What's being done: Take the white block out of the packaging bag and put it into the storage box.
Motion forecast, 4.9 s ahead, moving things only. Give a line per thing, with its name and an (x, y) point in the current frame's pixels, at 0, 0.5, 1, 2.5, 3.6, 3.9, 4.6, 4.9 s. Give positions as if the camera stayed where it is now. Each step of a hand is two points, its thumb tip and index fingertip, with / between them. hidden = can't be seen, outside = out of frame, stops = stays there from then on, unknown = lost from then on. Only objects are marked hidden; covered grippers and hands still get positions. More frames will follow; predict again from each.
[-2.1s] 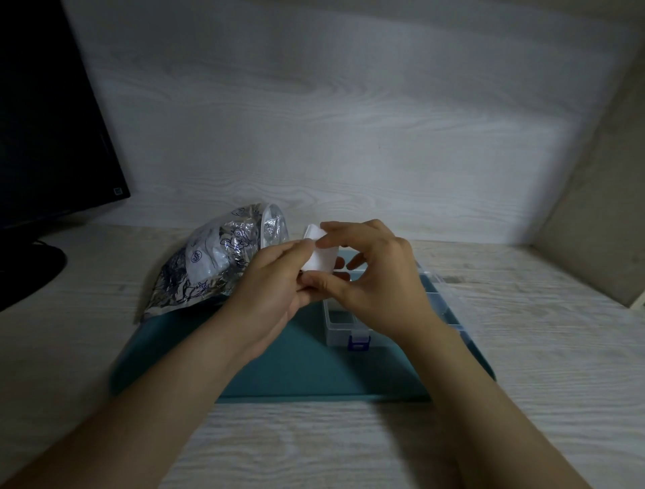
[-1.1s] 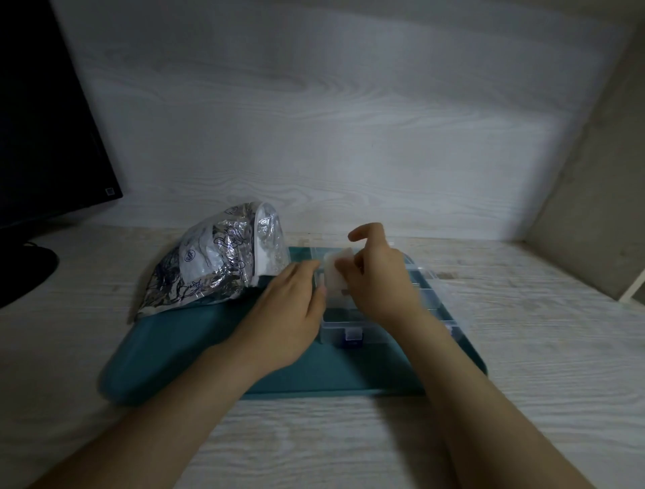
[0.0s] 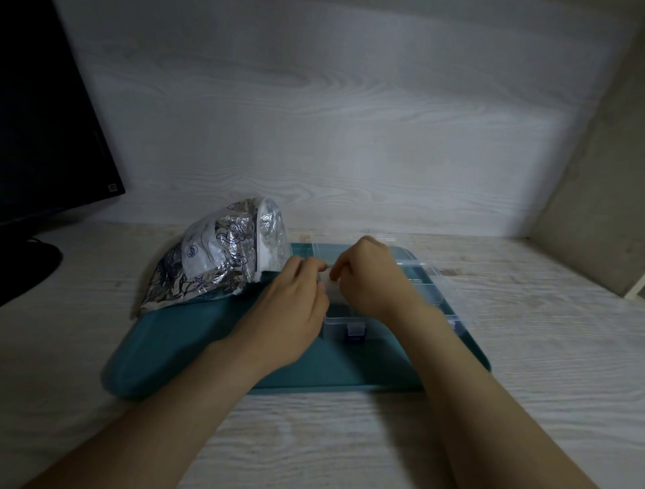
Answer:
stack of white square pads: hidden hidden hidden (330, 212) (328, 264) (328, 267) (326, 288) (321, 278)
left hand: (322, 283)/(326, 266) (231, 222)/(244, 198) (205, 223)/(228, 222) (290, 226)/(293, 196) (315, 235)/(342, 240) (305, 225)/(348, 242) (314, 245)/(357, 253) (322, 268)/(343, 240)
right hand: (349, 267)/(338, 280) (336, 258)/(320, 251) (246, 249)/(259, 253) (343, 215)/(355, 182) (330, 260)/(332, 237) (322, 266)/(329, 244) (335, 269)/(342, 274) (337, 256)/(354, 246)

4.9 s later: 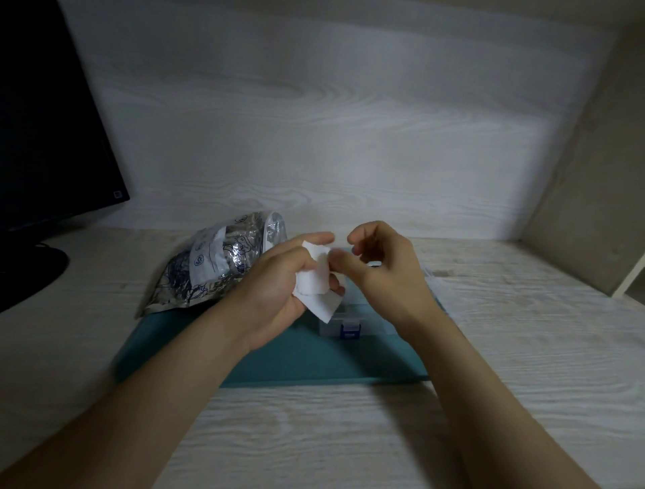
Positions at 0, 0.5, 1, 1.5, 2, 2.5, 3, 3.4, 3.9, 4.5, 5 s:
stack of white square pads: (317, 277) (291, 248) (307, 260) (309, 270) (306, 269) (308, 271) (307, 278) (315, 269) (312, 272) (316, 267) (360, 239)
left hand: (318, 268)/(338, 241) (290, 246)/(303, 214) (299, 228)/(326, 225) (304, 227)/(344, 250) (310, 237)/(340, 249) (312, 242)/(339, 257) (315, 233)/(342, 269) (321, 248)/(348, 257) (307, 235)/(340, 258) (316, 268)/(337, 258) (324, 276)/(329, 244)
right hand: (332, 256)/(348, 247) (351, 266)/(343, 240) (332, 262)/(319, 253) (311, 305)/(311, 276) (308, 286)/(325, 270) (300, 294)/(324, 274) (303, 305)/(323, 283) (305, 290)/(332, 271) (303, 301)/(327, 277) (327, 264)/(336, 247) (375, 243)/(369, 232)

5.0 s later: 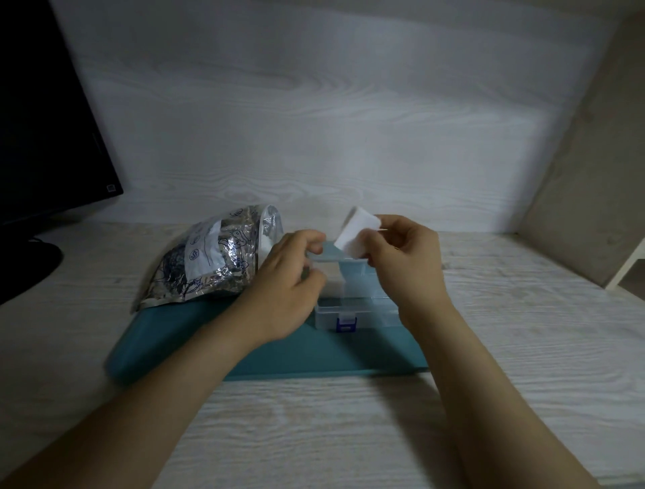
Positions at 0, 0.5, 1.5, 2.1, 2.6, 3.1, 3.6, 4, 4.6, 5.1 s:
silver foil packaging bag: (213, 253) (213, 253) (213, 253) (239, 238) (234, 245) stops
stack of white square pads: (356, 232) (359, 266) (345, 292) hidden hidden hidden hidden hidden hidden hidden
left hand: (319, 270)/(324, 237) (328, 294)/(338, 276) (333, 303)/(335, 289) (233, 228)/(235, 215) (213, 223)/(221, 223) (216, 226)/(224, 226) (215, 228)/(224, 226) (215, 229)/(224, 227) (216, 230)/(224, 236) (216, 231)/(224, 234)
right hand: (370, 236)/(365, 225) (376, 255)/(364, 252) (357, 268)/(372, 290) (295, 253)/(287, 235) (279, 259)/(277, 263) (274, 258)/(270, 230) (254, 260)/(252, 232) (257, 226)/(251, 220) (282, 242)/(272, 225) (277, 268)/(256, 240)

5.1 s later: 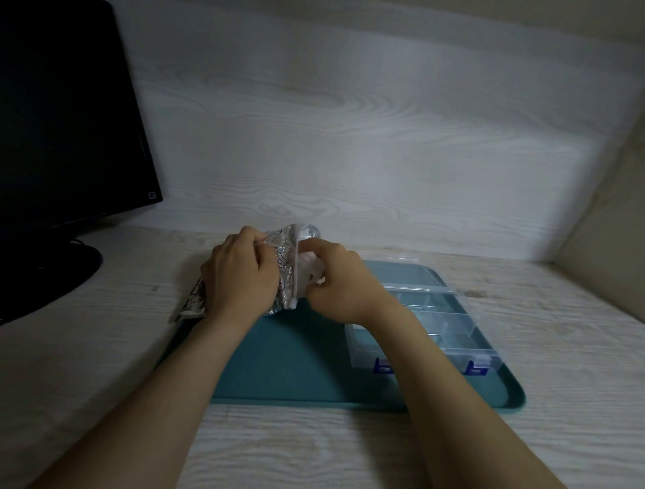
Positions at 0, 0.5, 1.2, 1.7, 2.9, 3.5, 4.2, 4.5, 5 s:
silver foil packaging bag: (274, 264) (276, 266) (276, 266) (274, 264) (271, 282) stops
stack of white square pads: hidden hidden hidden hidden (380, 269) (366, 264) (369, 259) stops
loose bunch of white square pads: hidden hidden hidden hidden (341, 242) (321, 235) (314, 230) (320, 229) (320, 228)
left hand: (256, 245)/(263, 249) (259, 245)/(266, 245) (261, 245)/(269, 244) (259, 244)/(267, 242) (355, 252)/(360, 251) (330, 246)/(331, 244) (318, 233)/(317, 233) (327, 236)/(325, 242) (326, 233)/(324, 238)
right hand: (316, 287)/(295, 256) (309, 285)/(311, 289) (302, 283)/(307, 260) (319, 268)/(316, 260) (382, 263)/(356, 253) (387, 259)/(370, 249) (379, 253)/(376, 245) (374, 252)/(371, 256) (373, 256)/(374, 241)

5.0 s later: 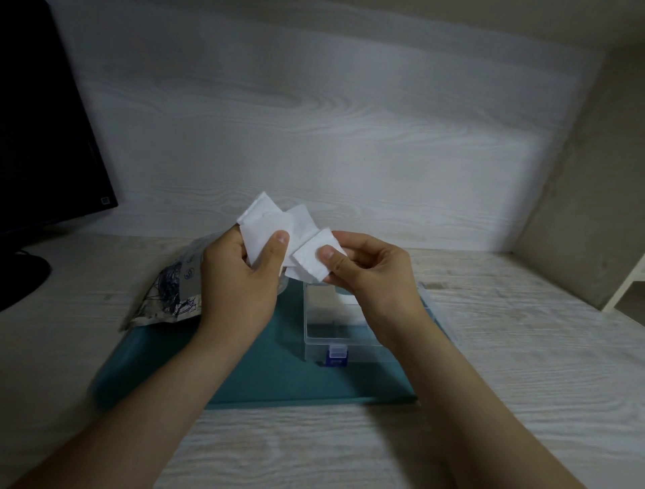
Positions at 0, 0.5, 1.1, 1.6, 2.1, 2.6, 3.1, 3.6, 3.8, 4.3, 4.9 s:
stack of white square pads: (319, 255) (328, 252) (334, 248) (325, 256) (328, 255) (319, 247) (326, 251) (325, 249) (322, 252) (318, 258) (324, 262)
loose bunch of white square pads: (271, 227) (268, 226) (264, 226) (291, 279) (301, 279) (291, 276) (302, 284) (301, 285) (301, 284) (295, 288) (298, 293)
left hand: (277, 232)/(276, 237) (275, 232)/(277, 232) (255, 227)/(261, 240) (297, 247)/(320, 258) (317, 249)/(328, 261) (293, 239)/(299, 258) (301, 247)/(321, 263) (300, 249)/(318, 261) (299, 247)/(318, 263) (310, 238)/(310, 269) (308, 252)/(328, 260)
right hand: (326, 252)/(328, 238) (335, 251)/(335, 238) (342, 244)/(350, 212) (334, 252)/(338, 228) (328, 255)/(337, 233) (348, 243)/(356, 213) (334, 250)/(348, 219) (351, 235)/(358, 220) (338, 246)/(344, 230) (304, 283)/(317, 229) (302, 280)/(316, 243)

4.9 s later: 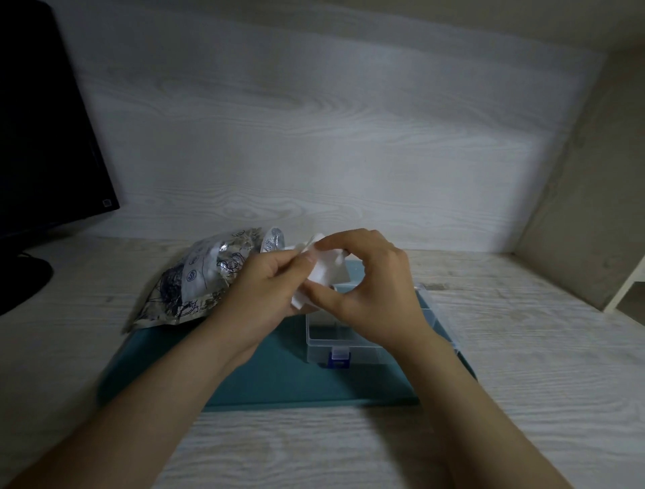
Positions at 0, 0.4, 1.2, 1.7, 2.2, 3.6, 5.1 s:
stack of white square pads: (326, 264) (326, 262) (341, 266) (347, 265) (355, 305) stops
loose bunch of white square pads: (300, 294) (314, 294) (300, 251) (300, 252) (310, 257) (312, 260) (316, 275)
left hand: (310, 254)/(330, 262) (309, 258)/(328, 261) (340, 292)/(323, 255) (333, 288)/(320, 256) (313, 288)/(322, 259) (316, 288)/(327, 261) (323, 285)/(306, 247)
right hand: (304, 281)/(318, 245) (335, 260)/(328, 248) (352, 250)/(338, 245) (354, 256)/(351, 243) (352, 287)/(360, 277) (352, 282)/(372, 303) (325, 261)/(329, 251)

